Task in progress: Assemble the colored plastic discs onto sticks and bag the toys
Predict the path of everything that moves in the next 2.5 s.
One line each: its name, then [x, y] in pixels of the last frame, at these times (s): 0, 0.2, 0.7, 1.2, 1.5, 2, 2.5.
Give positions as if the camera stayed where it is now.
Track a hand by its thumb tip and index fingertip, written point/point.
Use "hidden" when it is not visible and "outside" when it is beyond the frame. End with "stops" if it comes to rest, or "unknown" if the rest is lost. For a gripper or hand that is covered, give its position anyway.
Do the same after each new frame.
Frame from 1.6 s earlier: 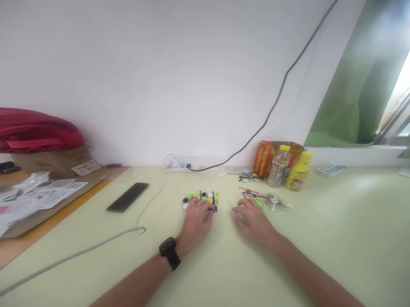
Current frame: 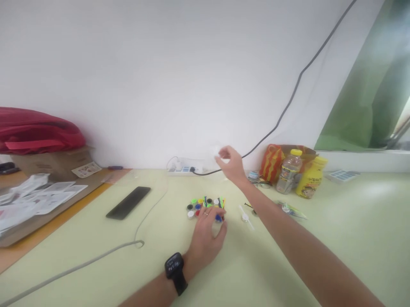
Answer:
clear plastic bag: [217, 157] [220, 182] [242, 251] [246, 255] [248, 256] [249, 243] [237, 238]
left hand: [224, 222]/[226, 217] [207, 209]/[207, 202] [231, 222]/[229, 226] [229, 220]/[225, 225] [226, 218]/[223, 228] [220, 211]/[220, 220] [214, 207]/[214, 215]
right hand: [217, 159]/[219, 155] [240, 177]/[239, 170] [245, 220]/[242, 219] [247, 217]/[249, 225] [250, 215]/[253, 223] [254, 208]/[256, 218] [247, 239]/[240, 216]

